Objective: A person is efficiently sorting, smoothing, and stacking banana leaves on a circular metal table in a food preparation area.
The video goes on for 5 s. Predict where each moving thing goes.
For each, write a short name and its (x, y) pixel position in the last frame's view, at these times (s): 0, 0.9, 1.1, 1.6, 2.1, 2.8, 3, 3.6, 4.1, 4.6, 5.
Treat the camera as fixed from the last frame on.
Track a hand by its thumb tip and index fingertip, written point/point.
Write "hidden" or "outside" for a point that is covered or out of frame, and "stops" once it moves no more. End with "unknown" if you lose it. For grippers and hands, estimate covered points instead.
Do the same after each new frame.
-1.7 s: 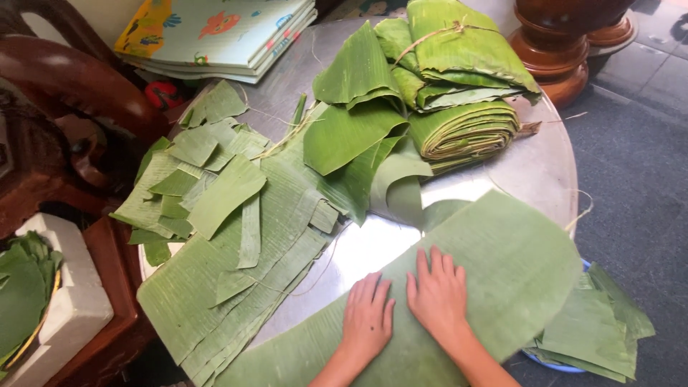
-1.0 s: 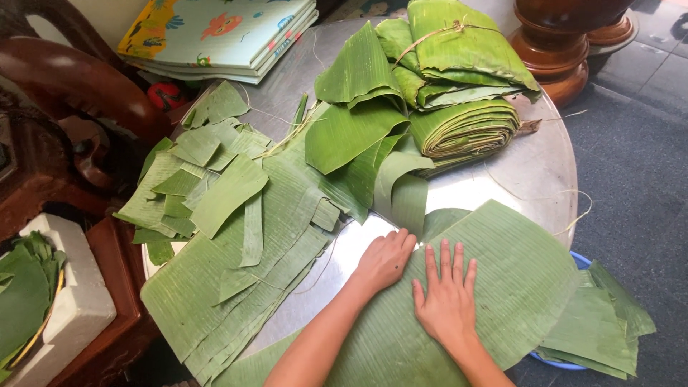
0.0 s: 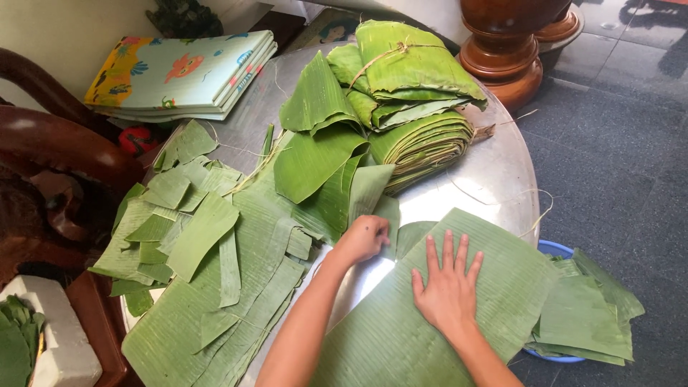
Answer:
large banana leaf: (430, 322) (440, 317) (429, 327) (387, 364) (359, 377) (368, 358) (368, 354) (375, 355) (383, 354) (389, 353) (388, 359)
pale angular banana leaf piece: (371, 199) (378, 217) (371, 219) (356, 225) stops
left hand: (377, 239)/(380, 244) (372, 169)/(372, 175) (360, 148)/(357, 144) outside outside outside outside outside outside outside outside
right hand: (414, 271)/(431, 236) (426, 251)/(451, 218) (427, 253)/(450, 219) (359, 335)/(347, 312) (366, 306)/(380, 302) outside outside outside outside outside outside

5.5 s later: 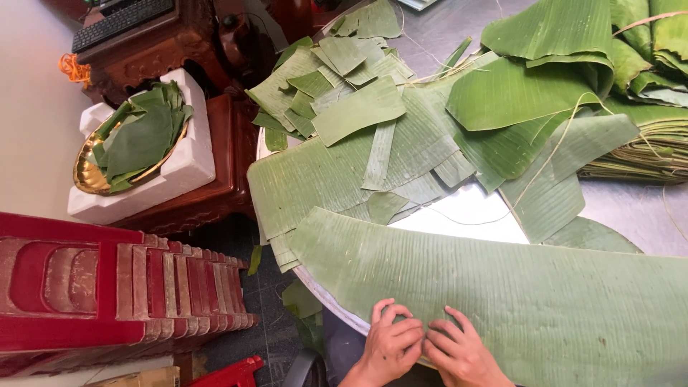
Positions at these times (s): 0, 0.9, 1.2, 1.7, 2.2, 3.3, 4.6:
large banana leaf: (505, 306) (580, 296) (594, 295) (597, 312) (559, 318) (556, 307) (558, 309)
tapered banana leaf piece: hidden (356, 267) (357, 263) (328, 264) (325, 271) (431, 259) (424, 255)
left hand: (419, 334)/(420, 337) (427, 293)/(437, 266) (428, 278)/(424, 279) (397, 265)/(393, 265) (386, 255)/(371, 259) (496, 354)/(500, 348) (499, 359)/(494, 358)
right hand: (432, 347)/(429, 349) outside/(512, 353) outside/(546, 359) (508, 372)/(493, 347) (434, 350)/(433, 317) (523, 371)/(513, 359) (501, 370)/(499, 366)

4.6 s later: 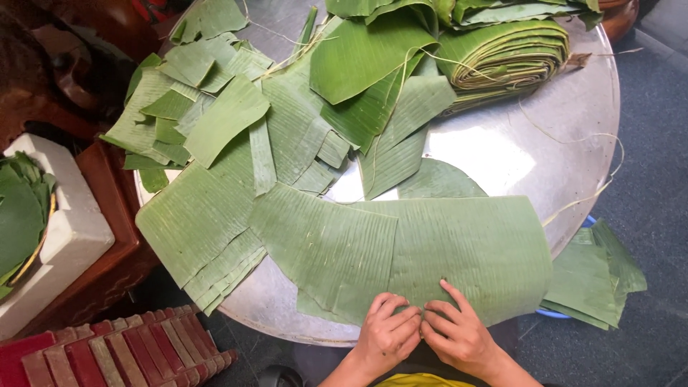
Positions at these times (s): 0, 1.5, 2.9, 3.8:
large banana leaf: (457, 253) (486, 211) (512, 203) (504, 184)
tapered banana leaf piece: (328, 249) (319, 264) (298, 272) (382, 285)
left hand: (420, 322)/(418, 321) (409, 262)/(402, 251) (307, 236)/(290, 228) (354, 243)/(340, 232)
right hand: (424, 332)/(424, 326) (515, 222)/(515, 194) (466, 213)/(447, 194) (525, 147)/(528, 117)

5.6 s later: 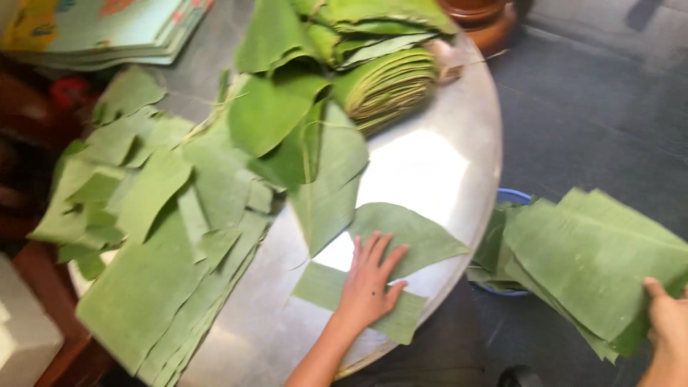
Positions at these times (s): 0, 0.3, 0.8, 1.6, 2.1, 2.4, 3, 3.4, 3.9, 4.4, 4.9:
large banana leaf: (597, 263) (596, 282) hidden hidden hidden hidden hidden hidden hidden hidden hidden
rounded banana leaf scrap: (409, 236) (411, 230) (204, 172) (129, 176) stops
rectangular banana leaf strip: (355, 301) (359, 294) (359, 294) (337, 246) (278, 284) stops
long banana leaf: (167, 263) (167, 263) (167, 263) (167, 263) (175, 257) (188, 261) (232, 297) (228, 306) (239, 319) (266, 368) (289, 355)
small dark banana leaf piece: hidden hidden hidden hidden hidden hidden (150, 248) (150, 248) (150, 248) (295, 226) (333, 220)
small pale square leaf piece: hidden hidden hidden hidden hidden hidden (302, 214) (290, 230) (277, 252) (256, 341) (256, 341)
dark curled banana leaf piece: hidden hidden hidden (297, 159) (308, 145) (279, 158) (290, 151) (273, 168) (239, 193) (191, 241) (191, 241)
left hand: (406, 282)/(406, 248) (402, 260)/(406, 254) (157, 206)/(159, 195) (254, 209)/(241, 186) (215, 237)/(225, 240) (206, 280)/(210, 285) (236, 372)/(230, 382) (228, 331)/(222, 323) (247, 228)/(246, 202) (297, 311)/(273, 319) (287, 300)/(286, 306)
right hand: (648, 276)/(668, 266) (601, 270)/(624, 258) unknown

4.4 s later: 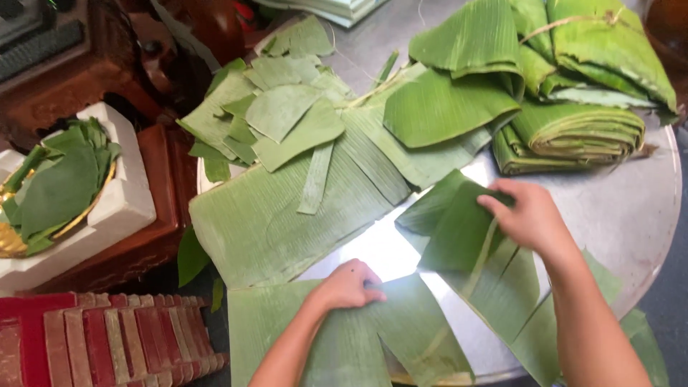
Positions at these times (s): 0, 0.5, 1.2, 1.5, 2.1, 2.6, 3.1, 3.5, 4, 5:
long banana leaf: (333, 333) (352, 330) (350, 332) (310, 341) (336, 346) (340, 347) (335, 339) (323, 320) (332, 310) (428, 283)
small dark banana leaf piece: (462, 226) (461, 233) (451, 216) (345, 88) (350, 69) stops
small pale square leaf piece: (419, 328) (419, 328) (419, 328) (419, 328) (437, 263) (462, 266) (465, 270) (469, 276) (442, 201) (298, 97)
left hand: (387, 298)/(362, 293) (376, 283)/(371, 287) (372, 284)/(364, 290) (365, 274)/(360, 285) (382, 290)/(379, 297) (389, 293)/(386, 299) (347, 281)/(352, 285) (321, 261)/(324, 263) (363, 246)/(365, 246) (307, 324)/(296, 312)
right hand: (481, 198)/(488, 197) (481, 209)/(480, 210) (466, 186)/(462, 178) (394, 162)/(411, 132) (453, 246)/(463, 226) (414, 262)/(423, 229) (415, 275)/(418, 239) (427, 285)/(421, 239) (432, 158)/(425, 162) (527, 211)/(526, 208)

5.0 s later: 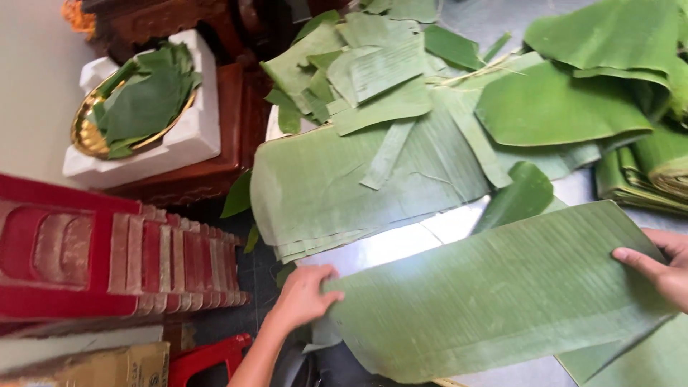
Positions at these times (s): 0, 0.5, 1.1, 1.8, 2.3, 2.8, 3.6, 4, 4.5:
long banana leaf: (489, 296) (476, 280) (531, 296) (603, 290) (622, 317) (614, 322) (620, 324) (623, 321) (579, 312)
curved banana leaf section: hidden hidden hidden (367, 324) (361, 326) (371, 302) (337, 123) (386, 164) (386, 164)
left hand: (345, 296)/(336, 281) (330, 214)/(333, 205) (442, 249)/(447, 240) (396, 284)/(403, 293) (402, 318)/(411, 319) (399, 256)/(408, 255) outside/(302, 3) (431, 160)/(424, 167) (409, 287)/(409, 285)
right hand: (616, 250)/(614, 245) (612, 275)/(616, 272) (584, 276)/(595, 257) (474, 305)/(474, 267) (474, 313)/(522, 292) (481, 326)/(513, 303) (535, 295)/(561, 273) (527, 292)/(553, 270) (532, 291)/(555, 268)

